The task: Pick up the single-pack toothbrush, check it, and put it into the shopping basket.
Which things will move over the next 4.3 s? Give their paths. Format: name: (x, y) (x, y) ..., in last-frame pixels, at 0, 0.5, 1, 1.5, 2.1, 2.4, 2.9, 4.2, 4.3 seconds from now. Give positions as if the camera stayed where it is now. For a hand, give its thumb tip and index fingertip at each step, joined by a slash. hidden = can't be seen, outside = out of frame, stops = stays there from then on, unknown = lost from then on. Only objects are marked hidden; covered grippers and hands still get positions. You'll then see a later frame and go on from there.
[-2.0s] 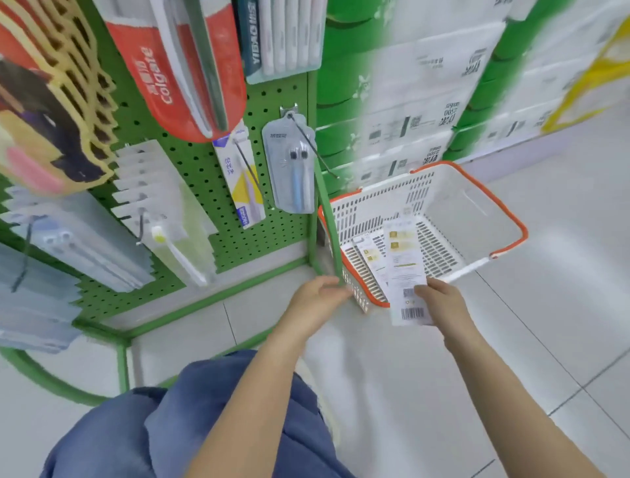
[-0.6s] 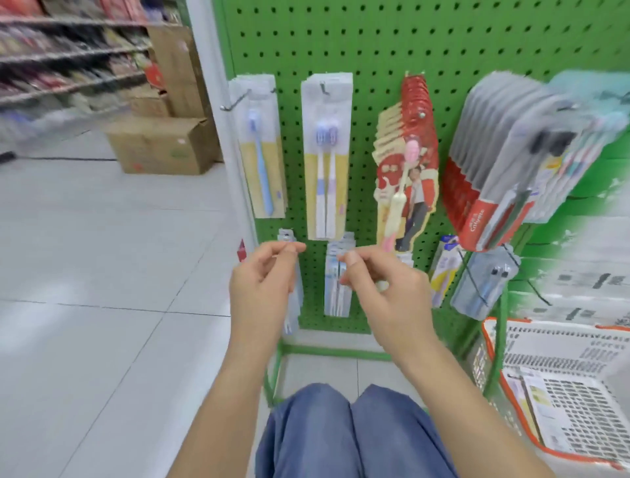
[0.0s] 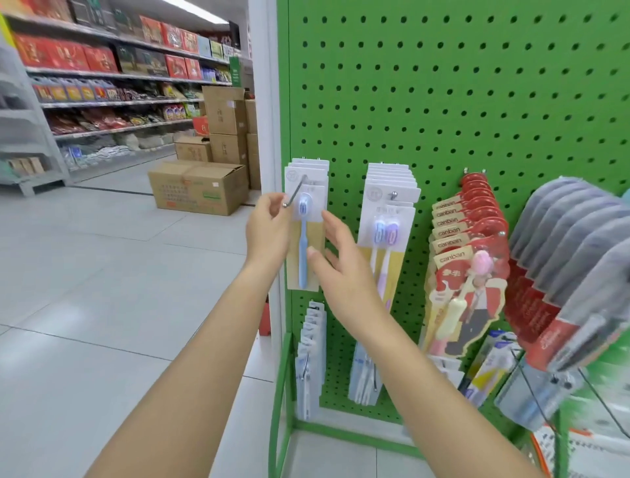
blue toothbrush single pack: (304, 232) (309, 237) (307, 231) (305, 265) (342, 413) outside outside outside outside
left hand: (289, 199)/(291, 196) (296, 202)/(296, 206) (332, 210)/(297, 203) (310, 244)/(309, 235) (361, 373)/(359, 350) outside outside outside outside
right hand: (310, 247)/(318, 208) (312, 269)/(315, 230) (323, 270)/(325, 231) (330, 278)/(329, 241) (363, 403)/(348, 396) outside outside outside outside

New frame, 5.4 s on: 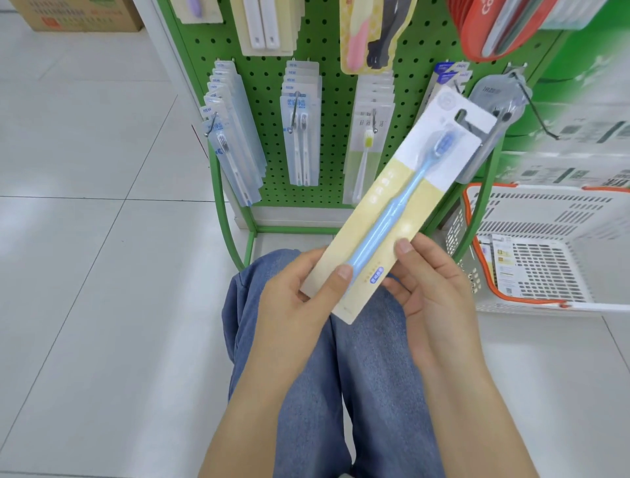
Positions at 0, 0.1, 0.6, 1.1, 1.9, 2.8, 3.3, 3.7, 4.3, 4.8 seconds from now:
blue toothbrush single pack: (398, 205) (403, 200) (420, 219) (422, 216) (397, 226) (337, 262) (326, 270) (324, 259) (251, 143) outside
left hand: (353, 266)/(349, 245) (353, 272)/(356, 260) (350, 275)/(362, 265) (349, 270)/(359, 246) (359, 296)/(372, 287) (347, 244)/(350, 225) (330, 219)/(333, 218) (314, 201)/(324, 212) (251, 117)/(261, 112) outside
right hand: (395, 243)/(387, 230) (395, 243)/(386, 230) (395, 244)/(380, 231) (405, 224)/(387, 214) (371, 274)/(379, 226) (336, 281)/(325, 275) (325, 295)/(312, 278) (335, 295)/(320, 282) (276, 219)/(281, 143) outside

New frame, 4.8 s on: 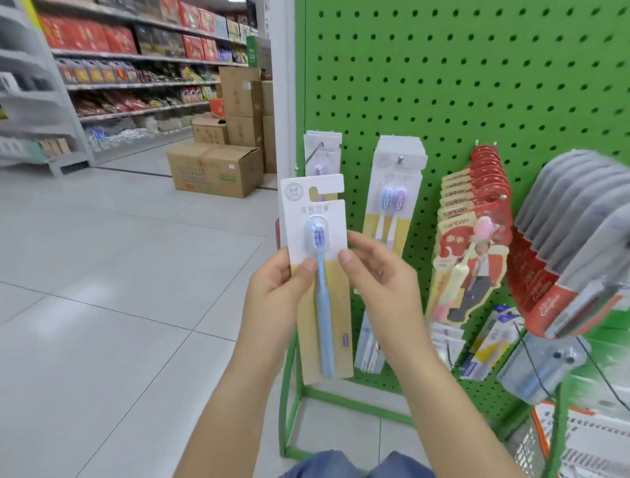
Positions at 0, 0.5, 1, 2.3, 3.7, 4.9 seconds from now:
blue toothbrush single pack: (320, 279) (291, 248) (309, 231) (299, 234) stops
purple toothbrush single pack: (321, 163) (321, 163) (321, 163) (315, 167) (274, 281) outside
left hand: (313, 259)/(328, 247) (277, 218)/(293, 209) (299, 215)/(305, 198) (305, 143)/(303, 146) (250, 179)/(251, 188) (408, 435)/(403, 458)
right hand: (338, 254)/(337, 233) (301, 213)/(295, 202) (311, 216)/(325, 180) (315, 213)/(338, 164) (325, 251)/(312, 243) outside

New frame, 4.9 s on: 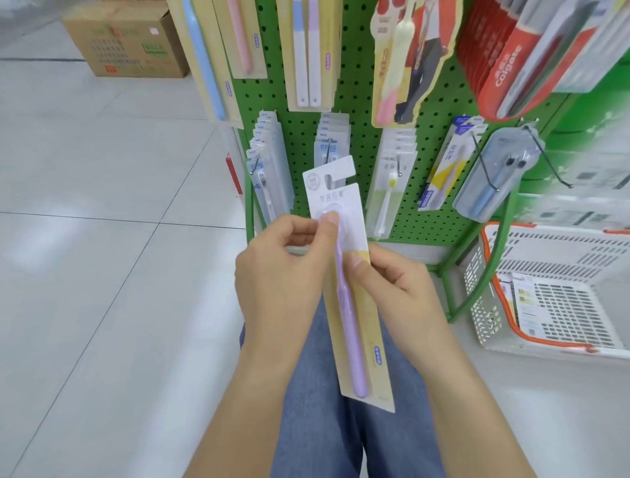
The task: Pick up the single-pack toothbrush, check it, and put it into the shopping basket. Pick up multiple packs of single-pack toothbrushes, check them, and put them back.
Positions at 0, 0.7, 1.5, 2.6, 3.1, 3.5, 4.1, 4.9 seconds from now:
purple toothbrush single pack: (346, 286) (355, 289) (404, 242) (539, 302) (531, 306) stops
pink toothbrush single pack: (240, 35) (240, 35) (240, 35) (240, 35) (240, 35) (240, 35) (240, 35) outside
left hand: (334, 208)/(331, 232) (300, 233)/(339, 239) (403, 221)/(409, 210) (492, 271)/(503, 268) (486, 259)/(498, 256) (380, 192)/(399, 196) outside outside
right hand: (349, 253)/(327, 269) (368, 273)/(362, 270) (405, 250)/(403, 236) (563, 302)/(560, 309) (522, 292)/(517, 284) (416, 193)/(406, 188) outside outside

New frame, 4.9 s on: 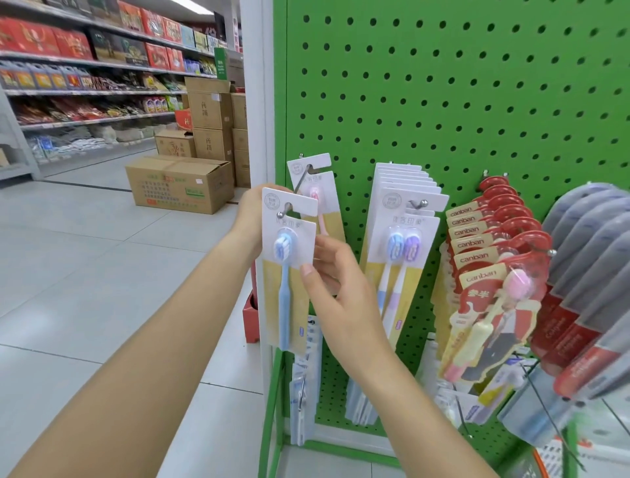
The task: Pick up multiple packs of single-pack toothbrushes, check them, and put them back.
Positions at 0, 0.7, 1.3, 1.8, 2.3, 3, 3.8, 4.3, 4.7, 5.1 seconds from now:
pink toothbrush single pack: (321, 212) (276, 229) (280, 228) (220, 273) outside outside outside outside outside outside
left hand: (283, 201)/(286, 200) (282, 201)/(288, 192) (279, 207)/(285, 192) (206, 231)/(211, 229) (301, 455)/(313, 462) outside outside outside outside outside
right hand: (302, 262)/(302, 237) (301, 269)/(302, 239) (310, 279)/(312, 244) (336, 319)/(341, 277) outside outside outside outside outside outside

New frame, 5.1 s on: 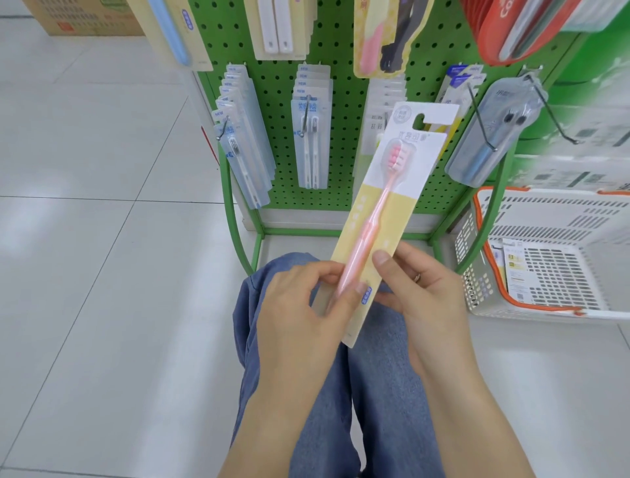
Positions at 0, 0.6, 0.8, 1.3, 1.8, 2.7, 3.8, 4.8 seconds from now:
blue toothbrush single pack: (169, 25) (169, 25) (169, 25) (169, 25) (169, 25) (169, 25) (169, 25) outside
pink toothbrush single pack: (379, 219) (387, 228) (367, 244) (374, 255) (354, 277) (212, 120) outside hidden
left hand: (361, 280)/(355, 267) (354, 289)/(373, 286) (330, 272)/(361, 277) (357, 289)/(359, 280) (361, 238)/(352, 211) (206, 54)/(266, 52) outside outside
right hand: (377, 253)/(366, 237) (381, 254)/(367, 240) (376, 265)/(372, 251) (388, 251)/(374, 240) (371, 268)/(352, 266) (256, 149)/(245, 142) outside outside

